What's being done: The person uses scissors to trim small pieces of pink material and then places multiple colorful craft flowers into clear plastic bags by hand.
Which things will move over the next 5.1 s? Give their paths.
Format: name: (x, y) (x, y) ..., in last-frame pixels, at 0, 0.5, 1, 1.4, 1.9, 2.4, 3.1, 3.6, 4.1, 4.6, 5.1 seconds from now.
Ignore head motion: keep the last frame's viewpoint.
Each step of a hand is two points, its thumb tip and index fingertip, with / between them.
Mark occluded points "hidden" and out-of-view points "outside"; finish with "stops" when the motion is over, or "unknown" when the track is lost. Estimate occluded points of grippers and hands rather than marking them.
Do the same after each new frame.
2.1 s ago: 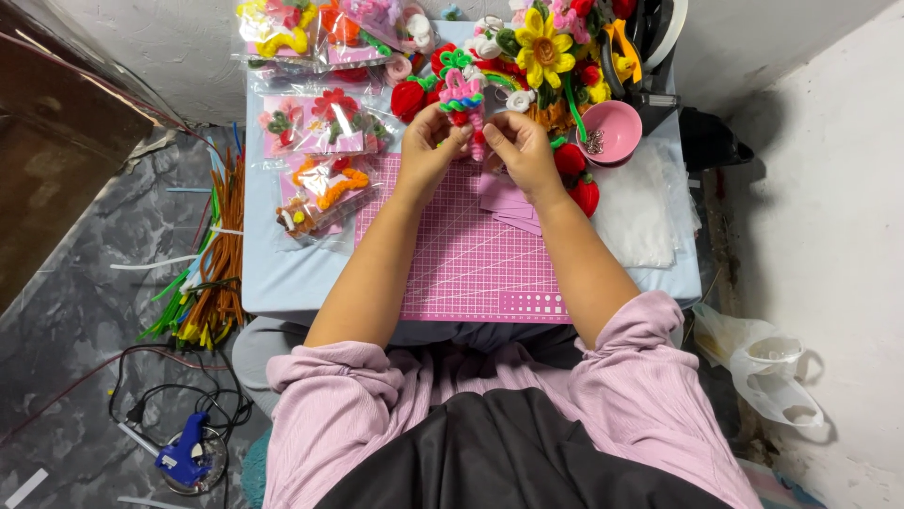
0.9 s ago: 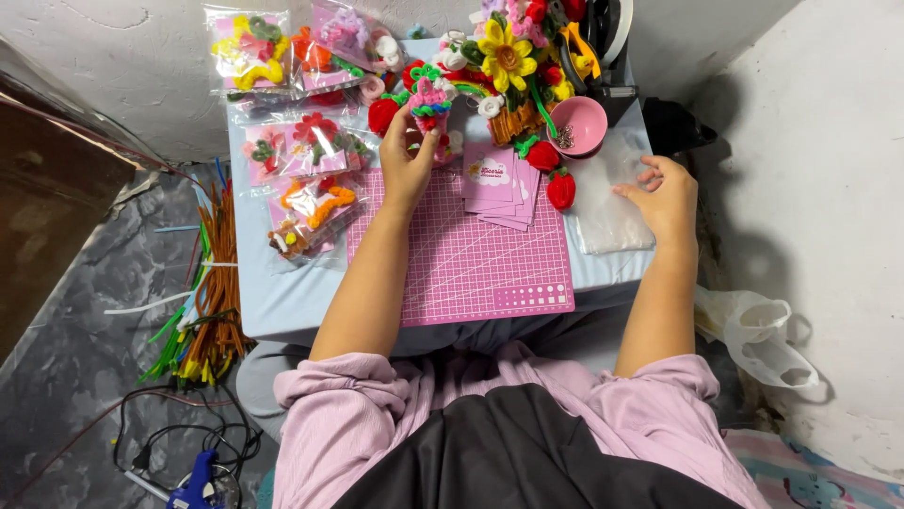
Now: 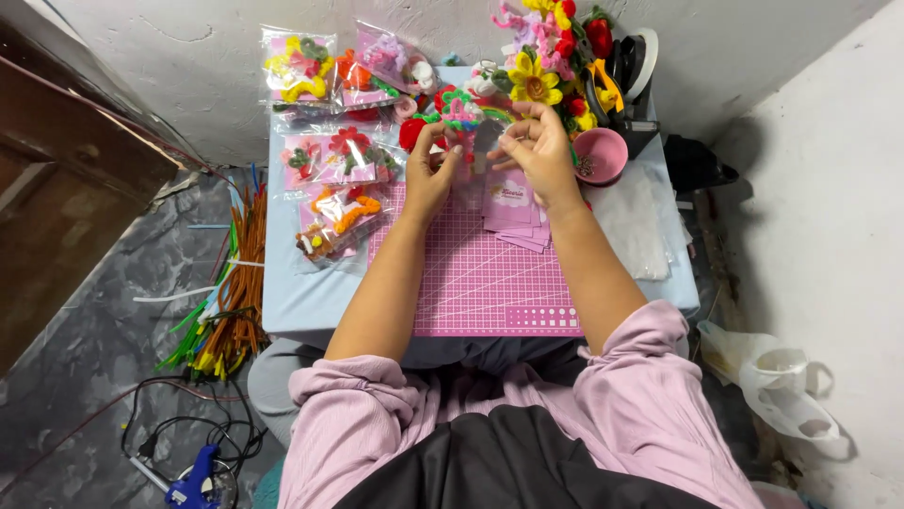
pink pipe-cleaner flower craft: (460, 122) (463, 119) (496, 147) (556, 114) (564, 114) (560, 120) (520, 145) (503, 172) (491, 172) (480, 173) (495, 147)
clear plastic bag: (489, 148) (489, 145) (496, 185) (498, 171) (505, 170) (508, 187) (498, 211) (492, 204) (497, 198) (492, 187) (510, 149)
left hand: (459, 148)/(453, 137) (472, 148)/(451, 128) (489, 172)/(482, 139) (470, 157)/(465, 142) (479, 171)/(472, 162) (488, 183)/(475, 160) (490, 201)/(487, 174) (481, 166)/(487, 163) (496, 191)/(490, 162) (491, 175)/(482, 156) (399, 132)/(462, 127)
right hand: (500, 137)/(515, 106) (489, 152)/(492, 138) (491, 156)/(498, 126) (558, 119)/(586, 97) (577, 117)/(601, 97) (573, 120)/(596, 96) (525, 141)/(539, 110) (498, 174)/(500, 152) (489, 185)/(492, 151) (500, 164)/(487, 164) (509, 140)/(510, 129)

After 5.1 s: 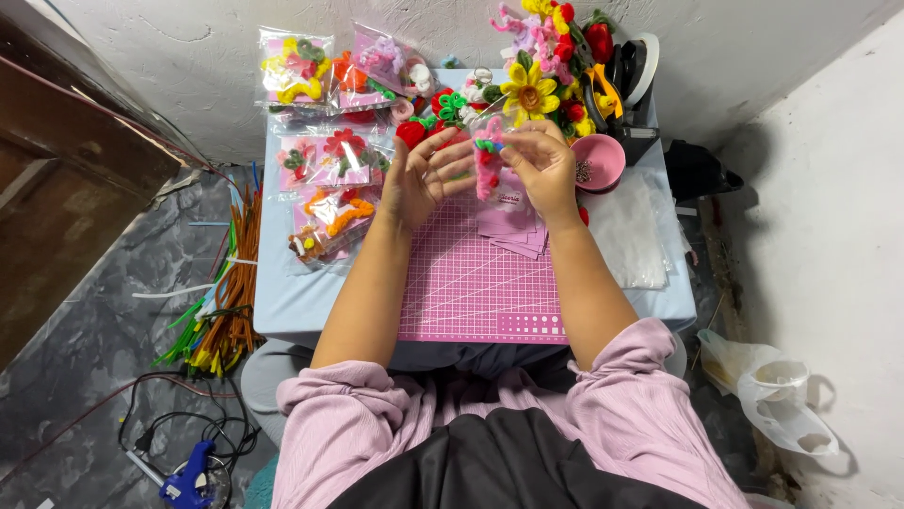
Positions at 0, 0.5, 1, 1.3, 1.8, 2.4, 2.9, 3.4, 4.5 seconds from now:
pink pipe-cleaner flower craft: (487, 153) (476, 154) (467, 154) (461, 153) (451, 152) (432, 125) (434, 124) (457, 144) (474, 153)
clear plastic bag: (494, 158) (490, 157) (471, 149) (467, 150) (465, 149) (449, 131) (450, 127) (464, 136) (472, 152)
pink logo card: (507, 202) (507, 202) (507, 202) (507, 202) (507, 202) (496, 196) (502, 180) (529, 136) (491, 166)
left hand: (390, 137)/(456, 132) (453, 158)/(458, 136) (458, 162)/(438, 122) (475, 171)/(456, 137) (462, 159)/(446, 134) (433, 143)/(414, 120) (443, 147)/(422, 118) (458, 164)/(441, 131) (469, 175)/(462, 143)
right hand: (501, 146)/(503, 135) (492, 155)/(493, 141) (486, 162)/(494, 151) (474, 185)/(470, 149) (494, 163)/(500, 157) (490, 204)/(493, 159) (517, 160)/(519, 170) (558, 123)/(559, 132) (515, 143)/(517, 143)

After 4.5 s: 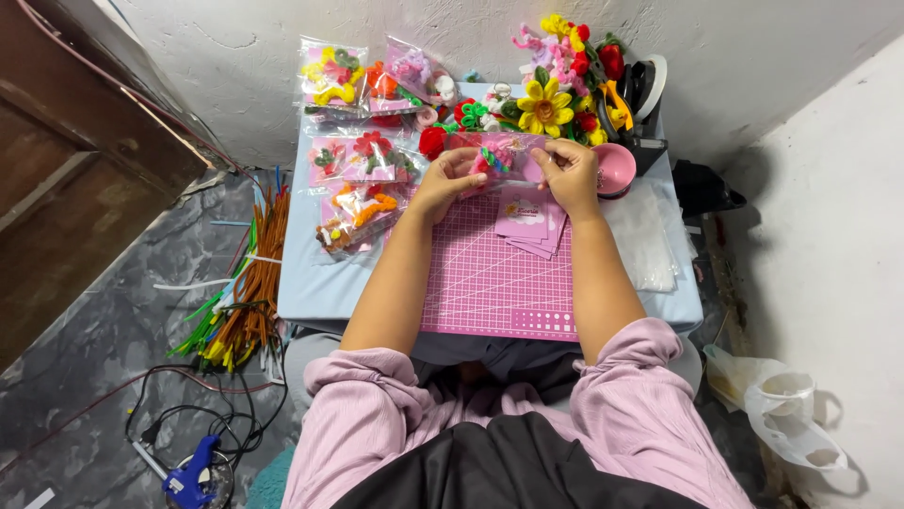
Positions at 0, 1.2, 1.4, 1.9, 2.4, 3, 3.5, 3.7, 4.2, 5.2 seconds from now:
pink pipe-cleaner flower craft: (493, 158) (491, 160) (492, 162) (480, 149) (467, 143) (491, 163) (483, 197) stops
clear plastic bag: (492, 157) (490, 156) (490, 157) (486, 155) (476, 146) (494, 158) (491, 193) (493, 192) (494, 187) (489, 183)
pink logo card: (517, 157) (481, 150) (482, 151) (480, 150) (473, 139) (494, 151) (491, 183) stops
left hand: (488, 178)/(482, 149) (486, 175)/(474, 140) (484, 175)/(472, 141) (484, 172)/(472, 139) (479, 167)/(465, 137) (464, 161)/(476, 137) (490, 164)/(485, 153) (475, 156)/(480, 154) (468, 150)/(471, 146) (472, 149)/(475, 138)
right hand: (533, 148)/(534, 148) (523, 155)/(524, 141) (533, 171)/(517, 160) (541, 178)/(503, 151) (514, 158)/(520, 159) (521, 154)/(525, 149) (500, 162)/(507, 154) (506, 157)/(509, 151) (522, 148)/(531, 133) (510, 162)/(512, 146)

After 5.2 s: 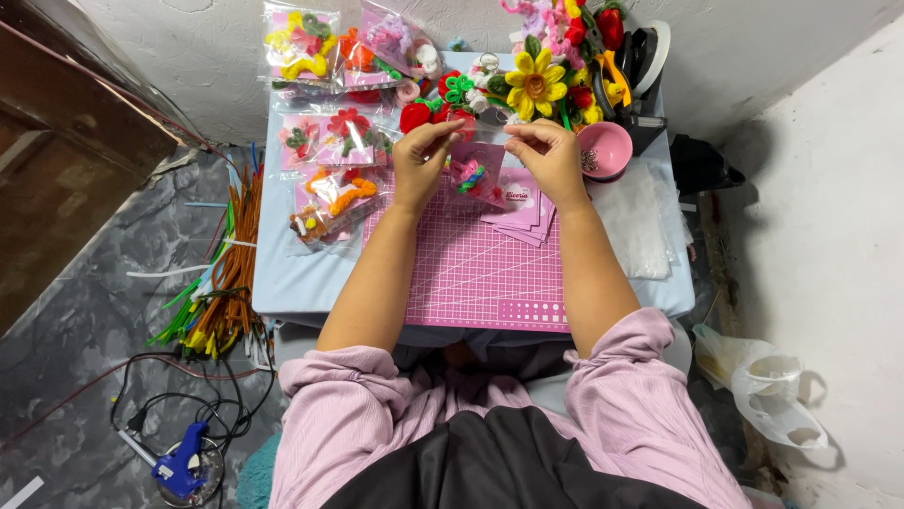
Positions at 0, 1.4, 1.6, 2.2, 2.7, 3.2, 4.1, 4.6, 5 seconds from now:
pink pipe-cleaner flower craft: (470, 175) (468, 142) (477, 161) hidden hidden hidden hidden hidden hidden
clear plastic bag: (479, 167) (471, 136) (475, 143) (458, 121) (468, 127) (469, 128) (451, 108) stops
pink logo card: (477, 164) (471, 134) (475, 140) (456, 116) (468, 122) (467, 123) (449, 103) stops
left hand: (459, 130)/(462, 118) (425, 123)/(424, 110) (407, 123)/(432, 102) (458, 157)/(426, 100) (459, 157)/(433, 79) (460, 157)/(444, 89) (445, 140)/(413, 78) (445, 144)/(418, 82) (447, 142)/(424, 90)
right hand: (501, 143)/(504, 126) (523, 131)/(523, 133) (508, 145)/(509, 145) (486, 147)/(523, 109) (491, 148)/(520, 103) (495, 146)/(514, 111) (673, 94)/(666, 104) (643, 96)/(645, 106) (648, 69)/(651, 93)

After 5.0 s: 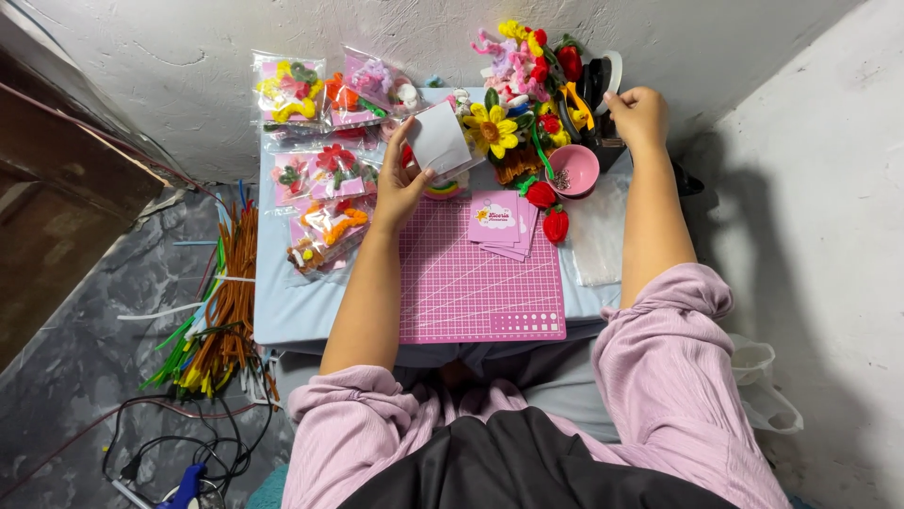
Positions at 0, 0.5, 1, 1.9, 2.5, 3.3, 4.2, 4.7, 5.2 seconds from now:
right hand: (608, 92)/(613, 113) (611, 82)/(617, 118) (603, 112)/(626, 83) (622, 137)/(638, 118) (616, 156)/(635, 141) (609, 152)/(621, 132) (579, 148)/(606, 111) (462, 166)/(476, 129) (468, 166)/(485, 135)

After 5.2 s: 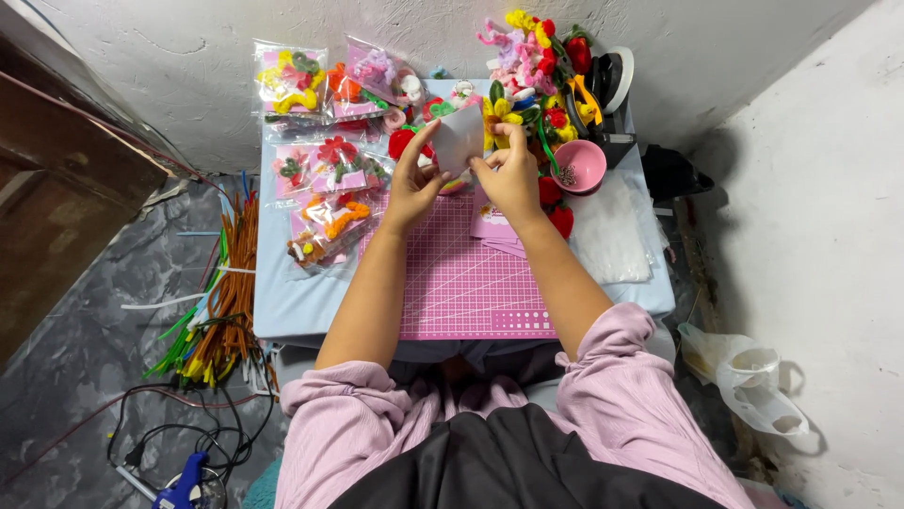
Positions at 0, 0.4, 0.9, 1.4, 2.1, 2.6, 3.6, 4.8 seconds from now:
pink pipe-cleaner flower craft: hidden hidden hidden (469, 165) (440, 143) (406, 113) (443, 54) hidden
clear plastic bag: (460, 140) (457, 137) (456, 140) (477, 158) (445, 140) (407, 102) (447, 50) (440, 38)
pink logo card: (459, 137) (456, 132) (454, 135) (477, 155) (445, 134) (403, 94) (450, 43) (438, 41)
left hand: (451, 174)/(434, 120) (451, 168)/(424, 112) (446, 170)/(419, 113) (421, 172)/(442, 131) (441, 157)/(432, 138) (408, 128)/(395, 117) (439, 70)/(422, 51) (486, 64)/(498, 61)
right hand: (475, 162)/(493, 130) (468, 154)/(500, 136) (471, 161)/(503, 127) (482, 159)/(489, 153) (480, 159)/(480, 156) (456, 195)/(453, 175) stops

